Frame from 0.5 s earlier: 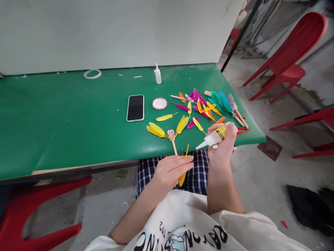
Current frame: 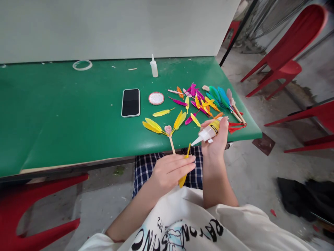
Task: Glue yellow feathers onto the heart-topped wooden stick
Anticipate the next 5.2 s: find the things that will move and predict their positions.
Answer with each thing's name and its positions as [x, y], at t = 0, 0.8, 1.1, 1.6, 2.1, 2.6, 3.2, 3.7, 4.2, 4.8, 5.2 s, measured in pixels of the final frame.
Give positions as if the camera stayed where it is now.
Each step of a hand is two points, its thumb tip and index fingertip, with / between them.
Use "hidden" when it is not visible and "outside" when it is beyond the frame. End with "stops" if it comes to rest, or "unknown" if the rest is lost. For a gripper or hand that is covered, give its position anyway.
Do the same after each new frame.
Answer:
white glue bottle with yellow label: [209, 132] [211, 133] [202, 126] [201, 127] [208, 125] [204, 121] stops
yellow feather: [185, 169] [181, 168] [177, 162] [179, 163] [183, 161] [180, 149] [179, 147] stops
left hand: [186, 170]/[196, 166] [182, 166]/[192, 162] [179, 160]/[187, 157] [181, 161]/[189, 158] [184, 160]/[193, 157] [178, 149]/[189, 146] [178, 145]/[189, 144] stops
right hand: [227, 118]/[205, 127] [223, 117]/[210, 126] [213, 115]/[204, 113] [202, 118]/[196, 116] [224, 112]/[204, 119] [220, 110]/[203, 117] [219, 111]/[203, 116] [218, 111]/[203, 116] [218, 111]/[202, 116] [219, 110]/[204, 116] [220, 111]/[205, 116]

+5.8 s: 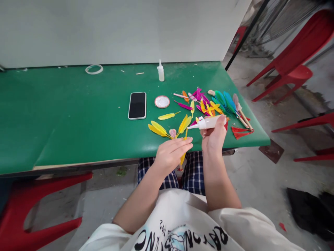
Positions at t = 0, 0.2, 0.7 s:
white glue bottle with yellow label: [209, 123] [207, 117] [199, 97]
yellow feather: [184, 149] [183, 143] [176, 122]
left hand: [184, 148]/[194, 146] [183, 142]/[192, 140] [178, 123]/[184, 121]
right hand: [226, 114]/[210, 118] [222, 108]/[207, 113] [211, 88]/[199, 96]

